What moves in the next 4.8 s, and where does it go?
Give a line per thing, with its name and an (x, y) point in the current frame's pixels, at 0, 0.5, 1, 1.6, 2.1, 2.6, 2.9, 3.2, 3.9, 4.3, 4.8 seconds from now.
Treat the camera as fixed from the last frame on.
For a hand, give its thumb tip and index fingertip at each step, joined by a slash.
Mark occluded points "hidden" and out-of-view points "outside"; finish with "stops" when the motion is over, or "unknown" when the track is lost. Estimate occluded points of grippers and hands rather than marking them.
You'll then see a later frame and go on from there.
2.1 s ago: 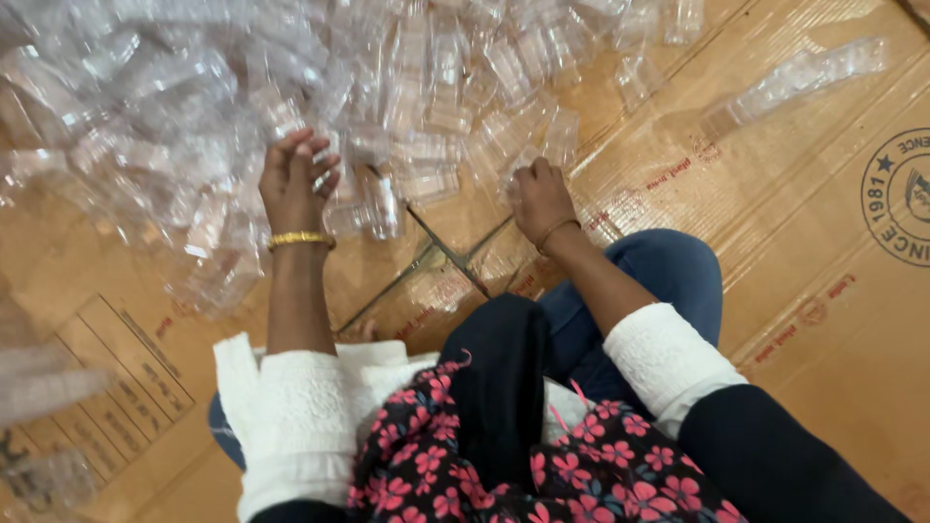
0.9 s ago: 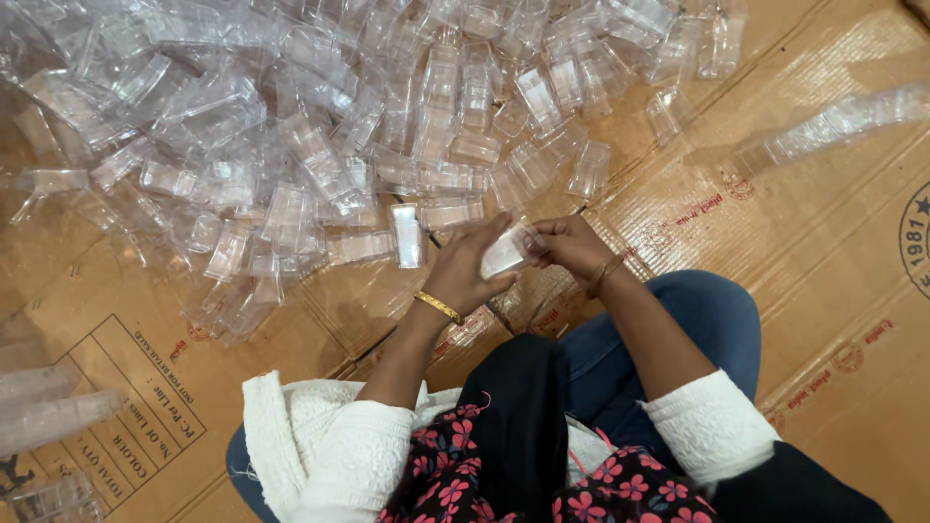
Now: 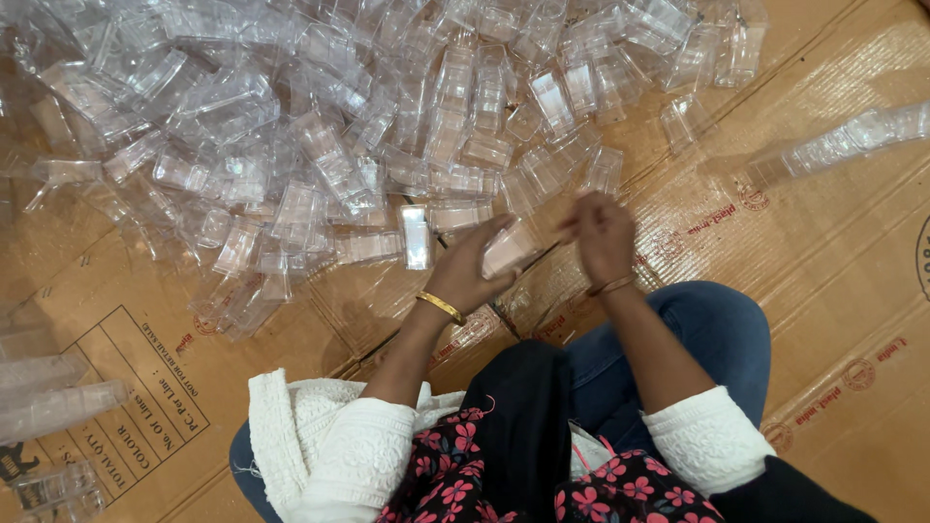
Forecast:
stack of clear plastic containers: (507, 247) (441, 216) (484, 263) (450, 239) (489, 257) (461, 255) (473, 266) (481, 261) (433, 237) (475, 243) (490, 244)
clear plastic container: (602, 173) (602, 173) (564, 205) hidden hidden hidden hidden hidden hidden hidden hidden
left hand: (518, 273)/(510, 211) (403, 179)/(429, 165) (495, 241)/(479, 208) (447, 207)/(450, 180) (488, 233)/(491, 202) (450, 200)/(463, 191) (481, 227)/(481, 186) (476, 214)/(492, 186) (395, 174)/(427, 165) (388, 168)/(410, 164) (443, 179)/(450, 163)
right hand: (576, 195)/(568, 210) (640, 161)/(646, 144) (593, 194)/(589, 190) (571, 170)/(569, 163) (545, 202)/(544, 208) (558, 180)/(560, 179) (540, 186)/(536, 194) (538, 195)/(526, 209) (536, 221)/(547, 174) (500, 240)/(490, 215) (512, 218)/(498, 214)

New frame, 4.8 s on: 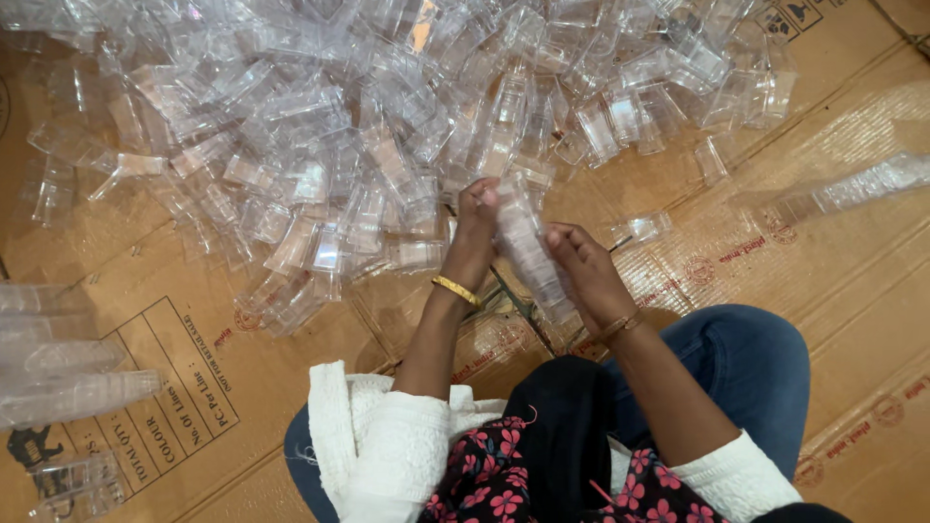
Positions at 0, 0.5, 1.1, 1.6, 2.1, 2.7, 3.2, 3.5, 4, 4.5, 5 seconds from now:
stack of clear plastic containers: (532, 257) (525, 253) (383, 254) (440, 251) (415, 269) (495, 321) (515, 336) (523, 353) (525, 364) (786, 248) (859, 228)
clear plastic container: (644, 228) (644, 228) (644, 228) (644, 228) (644, 228) (644, 228) (542, 267) hidden hidden hidden hidden
left hand: (493, 191)/(495, 179) (521, 231)/(448, 173) (386, 237)/(324, 201) (427, 233)/(381, 180) (345, 170)/(364, 147) (470, 241)/(477, 234) (520, 291)/(508, 252) (522, 283)/(524, 253) (496, 269)/(525, 252) (452, 257)/(456, 234) (380, 245)/(372, 227)
right hand: (557, 232)/(539, 230) (591, 207)/(530, 226) (515, 306)/(513, 268) (597, 326)/(608, 277) (508, 323)/(517, 267) (627, 247)/(620, 236) (551, 246)/(554, 252) (581, 258)/(556, 267) (584, 315)/(565, 275) (729, 244)/(753, 233) (635, 205)/(650, 186)

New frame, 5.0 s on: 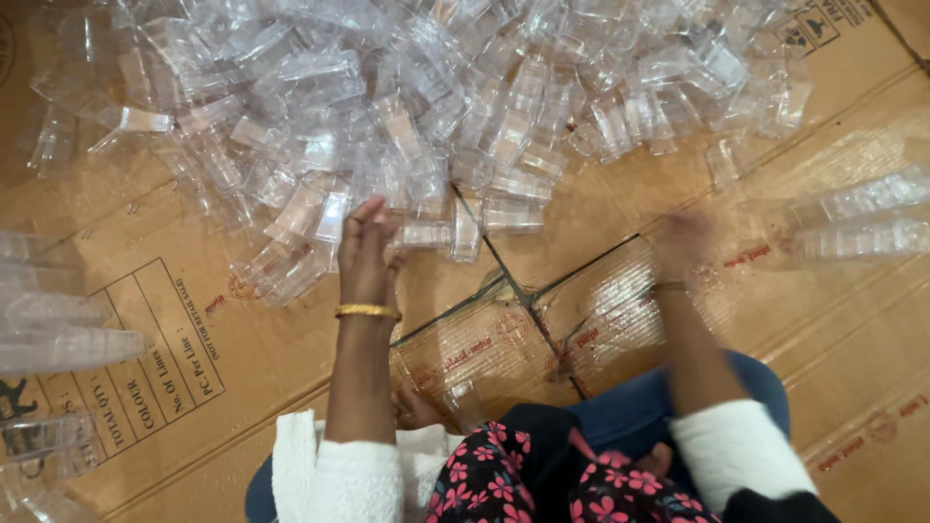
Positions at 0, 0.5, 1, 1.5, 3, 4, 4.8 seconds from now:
stack of clear plastic containers: hidden hidden (551, 247) (525, 284) (497, 321) (476, 303) (479, 345)
left hand: (379, 223)/(373, 206) (406, 203)/(381, 178) (431, 257)/(422, 222) (511, 291)/(501, 255) (496, 283)/(505, 246) (445, 250)/(448, 201) (479, 282)/(503, 241)
right hand: (636, 207)/(653, 191) (524, 258)/(523, 212) (570, 245)/(578, 227) (569, 270)/(554, 266) (578, 185)/(567, 177) (484, 329)/(511, 257) (547, 272)/(549, 258)

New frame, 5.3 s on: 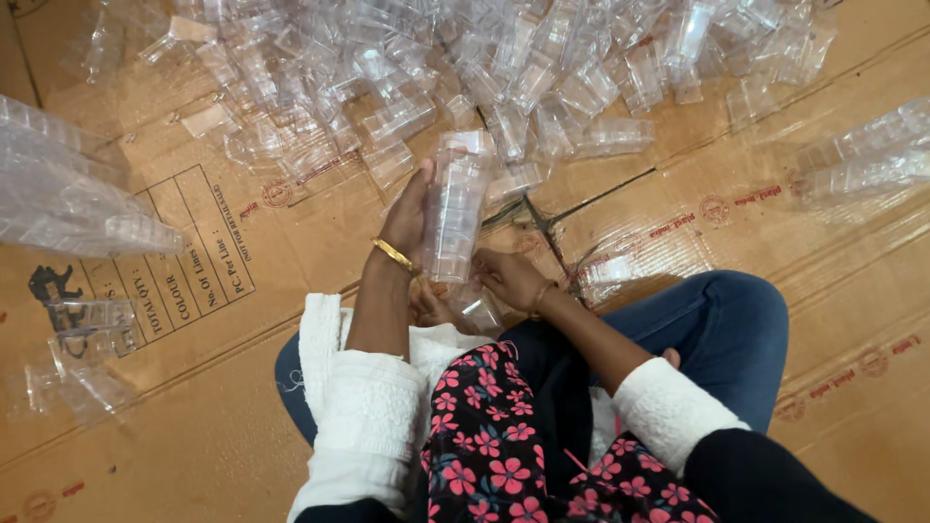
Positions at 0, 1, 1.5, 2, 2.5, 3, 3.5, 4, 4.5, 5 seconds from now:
stack of clear plastic containers: (453, 215) (474, 226) (498, 251) (736, 198) (829, 185) stops
stack of clear plastic containers: hidden hidden hidden (510, 187) (510, 187) (485, 216) (441, 214) (519, 295) (487, 233) (509, 256)
left hand: (424, 158)/(461, 155) (463, 170)/(492, 167) (498, 197)/(522, 196) (469, 179)/(474, 175) (432, 162)/(427, 146) (505, 220)/(496, 171) (467, 189)/(437, 167) (547, 260)/(537, 212) (451, 159)/(486, 166) (512, 203)/(522, 200)
right hand: (486, 270)/(480, 259) (619, 253)/(659, 229) (558, 201)/(539, 179) (692, 212)/(718, 197) (666, 170)/(710, 143) (500, 192)/(492, 191) (530, 176)/(546, 141) (560, 237)/(541, 215) (627, 178)/(631, 172) (568, 201)/(565, 207)

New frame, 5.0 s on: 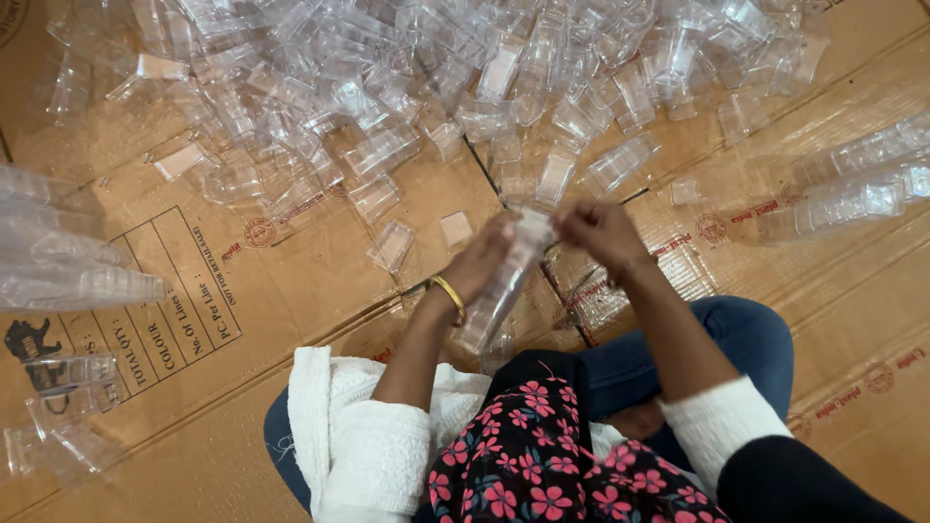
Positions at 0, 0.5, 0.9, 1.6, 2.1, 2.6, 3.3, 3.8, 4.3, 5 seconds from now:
stack of clear plastic containers: (503, 285) (495, 280) (618, 270) (827, 221) stops
stack of clear plastic containers: hidden hidden hidden hidden hidden hidden (539, 266) (550, 291) (509, 273) (516, 281)
clear plastic container: hidden hidden hidden hidden hidden hidden (587, 199) (587, 199) (588, 223) hidden
left hand: (502, 233)/(514, 225) (476, 200)/(506, 208) (480, 217)/(487, 207) (291, 116)/(284, 102) (258, 57)/(248, 55) (407, 93)/(403, 84) (438, 161)/(408, 137) (553, 318)/(543, 252) (531, 298)/(491, 251) (522, 263)/(518, 237)
right hand: (561, 222)/(558, 227) (565, 243)/(569, 180) (647, 264)/(645, 228) (647, 228)/(695, 216) (615, 262)/(691, 263) (656, 244)/(690, 240) (571, 260)/(582, 246) (579, 271)/(575, 266) (598, 223)/(618, 207) (664, 160)/(663, 129)

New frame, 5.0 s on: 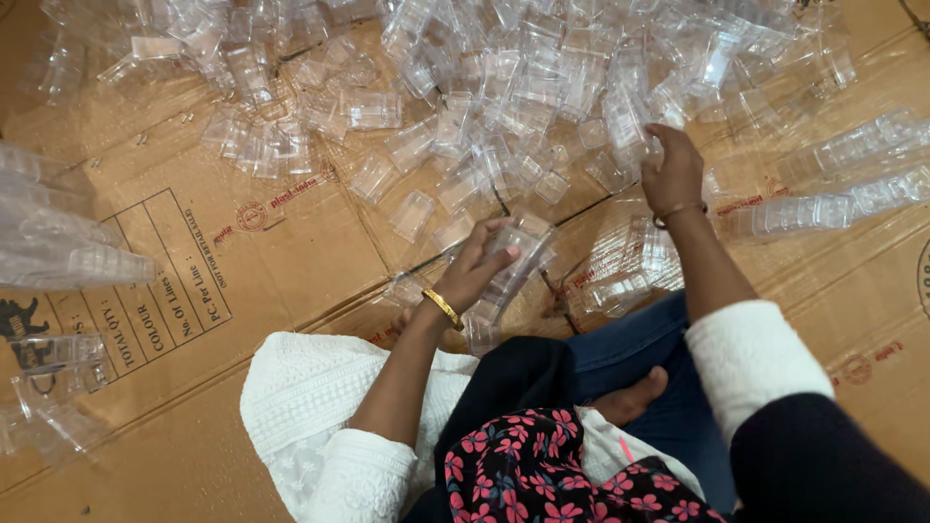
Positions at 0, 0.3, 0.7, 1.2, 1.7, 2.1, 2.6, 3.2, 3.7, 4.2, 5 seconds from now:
stack of clear plastic containers: (509, 270) (497, 274) (516, 274) (522, 276) (517, 280) (521, 269) (521, 262) (502, 271) (486, 286) (489, 286) (480, 284)
clear plastic container: (631, 134) (649, 140) (570, 219) hidden hidden hidden hidden hidden hidden hidden hidden
left hand: (514, 252)/(511, 227) (507, 245)/(497, 220) (533, 264)/(533, 216) (531, 267)/(541, 218) (527, 272)/(540, 217) (521, 279)/(531, 219) (517, 287)/(521, 226) (495, 290)/(508, 229) (486, 287)/(511, 233) (495, 283)/(519, 227) (482, 261)/(503, 218)
right hand: (656, 154)/(656, 123) (679, 128)/(676, 127) (585, 202)/(579, 202) (565, 215)/(564, 218) (561, 218)/(557, 219) (560, 217)/(554, 218) (569, 220)/(553, 220) (546, 257)/(527, 232) (540, 250)/(531, 231) (540, 242)/(536, 233) (551, 252)/(536, 246)

